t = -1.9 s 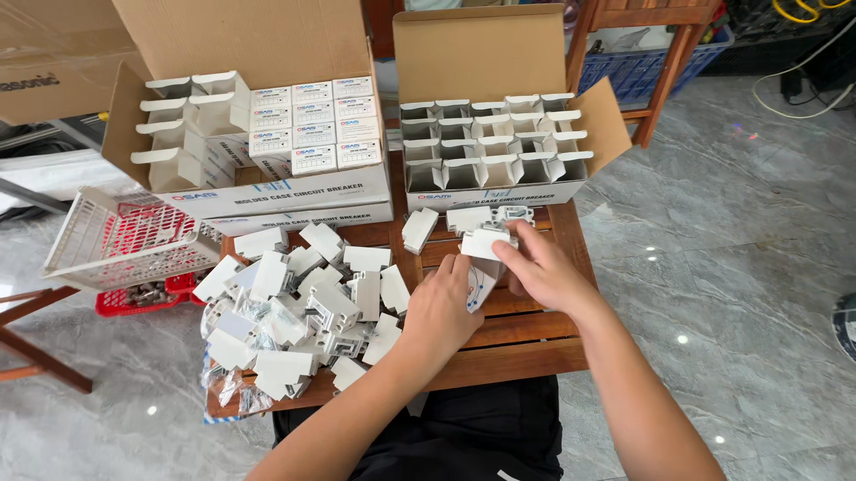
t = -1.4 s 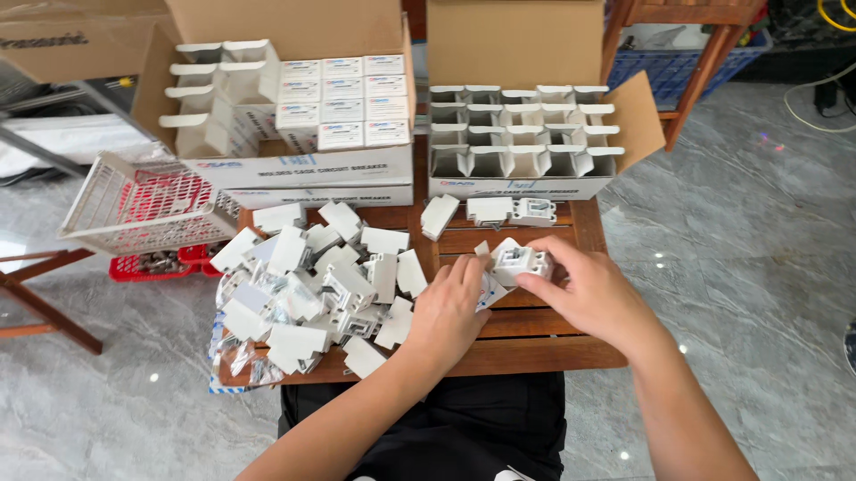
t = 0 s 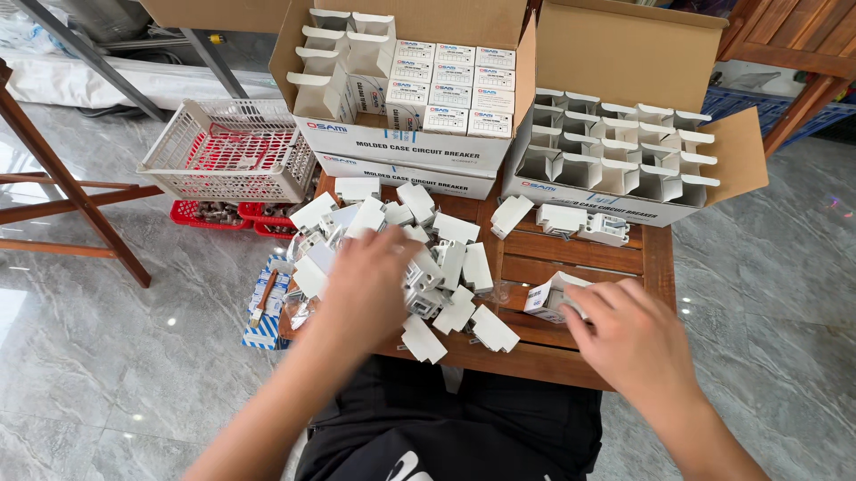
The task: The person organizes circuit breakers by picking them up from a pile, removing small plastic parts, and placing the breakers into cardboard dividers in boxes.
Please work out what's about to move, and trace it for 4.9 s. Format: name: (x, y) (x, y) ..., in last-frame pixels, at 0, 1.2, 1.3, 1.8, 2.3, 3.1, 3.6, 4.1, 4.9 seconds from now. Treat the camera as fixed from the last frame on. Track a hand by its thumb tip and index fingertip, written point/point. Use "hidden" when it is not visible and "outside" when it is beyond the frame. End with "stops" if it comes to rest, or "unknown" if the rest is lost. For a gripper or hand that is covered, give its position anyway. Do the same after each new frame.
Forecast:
small white printed carton: (554, 298) (578, 291) (578, 291) (578, 291) (578, 291) (577, 290) (571, 294) (564, 298) (566, 299)
small clear bag of screws: hidden (528, 303) (526, 309) (539, 331) (546, 321) (556, 290) (562, 300) hidden hidden
left hand: (387, 294)/(421, 247) (505, 304)/(511, 300) (508, 312)/(513, 307) (531, 327)/(531, 334) (543, 322)/(545, 321) (553, 283)/(554, 278) (547, 299)/(552, 294) (549, 311)/(549, 286) (544, 300)/(554, 299)
right hand: (567, 306)/(566, 291) (515, 318)/(517, 298) (518, 322)/(516, 312) (530, 342)/(528, 326) (549, 335)/(554, 314) (572, 303)/(567, 302) (583, 302)/(576, 297) (567, 315)/(569, 286) (572, 313)/(567, 300)

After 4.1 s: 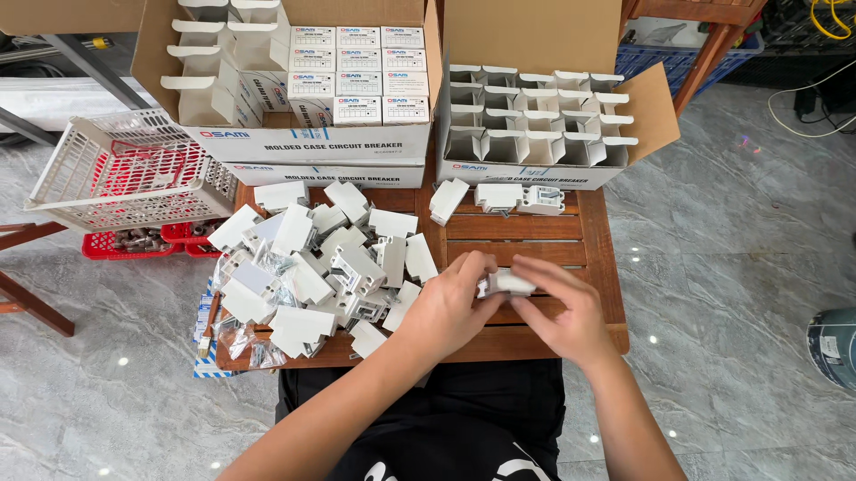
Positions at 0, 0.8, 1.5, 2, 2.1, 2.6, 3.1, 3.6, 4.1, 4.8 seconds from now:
small white printed carton: (506, 283) (509, 283) (514, 284) (358, 134) (294, 85) (296, 111) (311, 115) stops
small white printed carton: (258, 51) (258, 51) (258, 51) (258, 51) (258, 51) (258, 51) (236, 58) (424, 266) (465, 237) (465, 237)
white circuit breaker: (293, 230) (293, 230) (293, 230) hidden hidden hidden hidden (298, 231) (330, 208) (480, 282)
left hand: (495, 297)/(491, 272) (488, 287)/(497, 285) (485, 301)/(501, 279) (322, 204)/(311, 176) (293, 189)/(267, 148) (282, 184)/(261, 137) (271, 209)/(259, 177) (312, 243)/(280, 213) (337, 233)/(329, 214) (484, 324)/(452, 298)
right hand: (511, 298)/(508, 270) (517, 296)/(509, 283) (512, 300)/(511, 279) (376, 160)/(372, 103) (316, 109)/(312, 51) (304, 119)/(301, 122) (265, 34)/(269, 46) (469, 219)/(453, 213) (504, 240)/(497, 212) (494, 298)/(489, 248)

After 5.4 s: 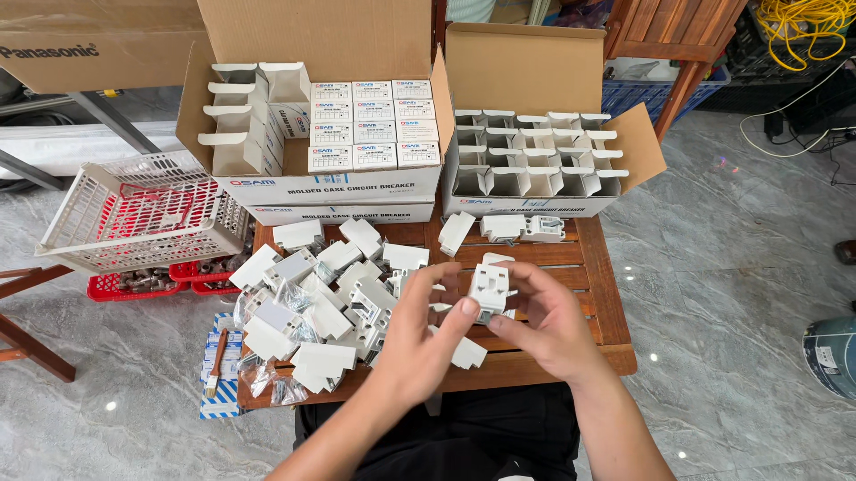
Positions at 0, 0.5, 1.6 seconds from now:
left hand: (470, 303)/(461, 271) (494, 340)/(462, 256) (490, 344)/(475, 257)
right hand: (489, 321)/(491, 269) (501, 306)/(485, 272) (493, 319)/(489, 266)

